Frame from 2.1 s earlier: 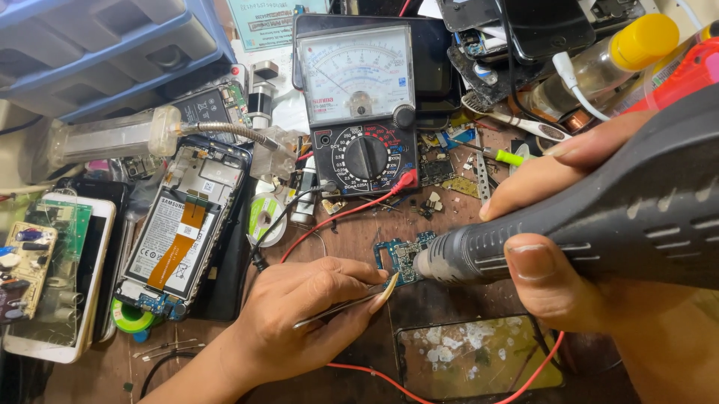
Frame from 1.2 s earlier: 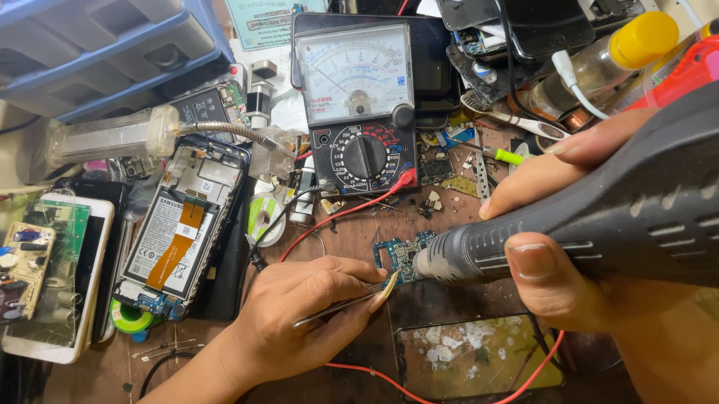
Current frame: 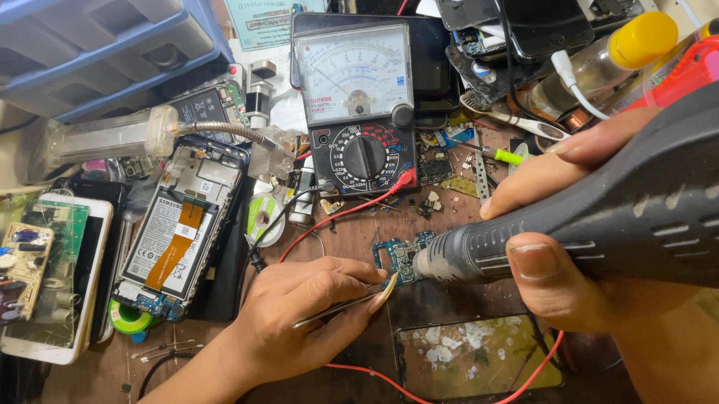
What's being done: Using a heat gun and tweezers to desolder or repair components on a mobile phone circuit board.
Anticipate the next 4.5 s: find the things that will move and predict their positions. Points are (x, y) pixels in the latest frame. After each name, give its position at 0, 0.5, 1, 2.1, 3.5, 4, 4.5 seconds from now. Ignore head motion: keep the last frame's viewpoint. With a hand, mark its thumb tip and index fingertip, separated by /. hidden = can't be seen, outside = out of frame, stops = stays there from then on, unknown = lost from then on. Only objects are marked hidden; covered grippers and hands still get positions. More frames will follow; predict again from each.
right hand: (513, 240)/(535, 189) (514, 243)/(533, 195) (512, 241)/(512, 219) (513, 241)/(544, 180) (519, 241)/(577, 152) (512, 241)/(531, 196) (513, 239)/(535, 188)

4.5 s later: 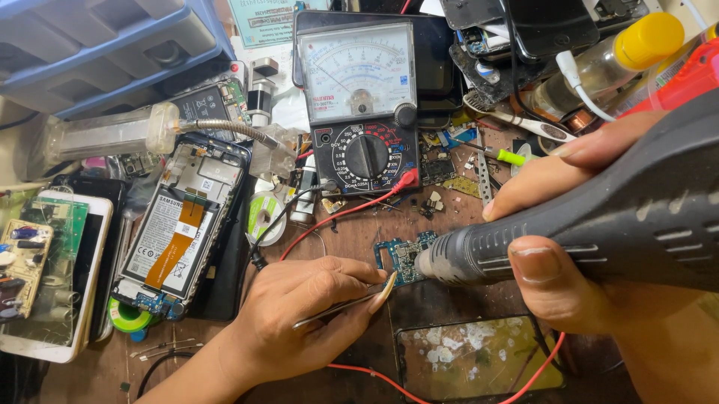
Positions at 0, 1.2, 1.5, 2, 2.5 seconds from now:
right hand: (517, 240)/(539, 189) (514, 240)/(521, 225) (517, 242)/(519, 226) (515, 242)/(520, 223) (514, 243)/(529, 208)

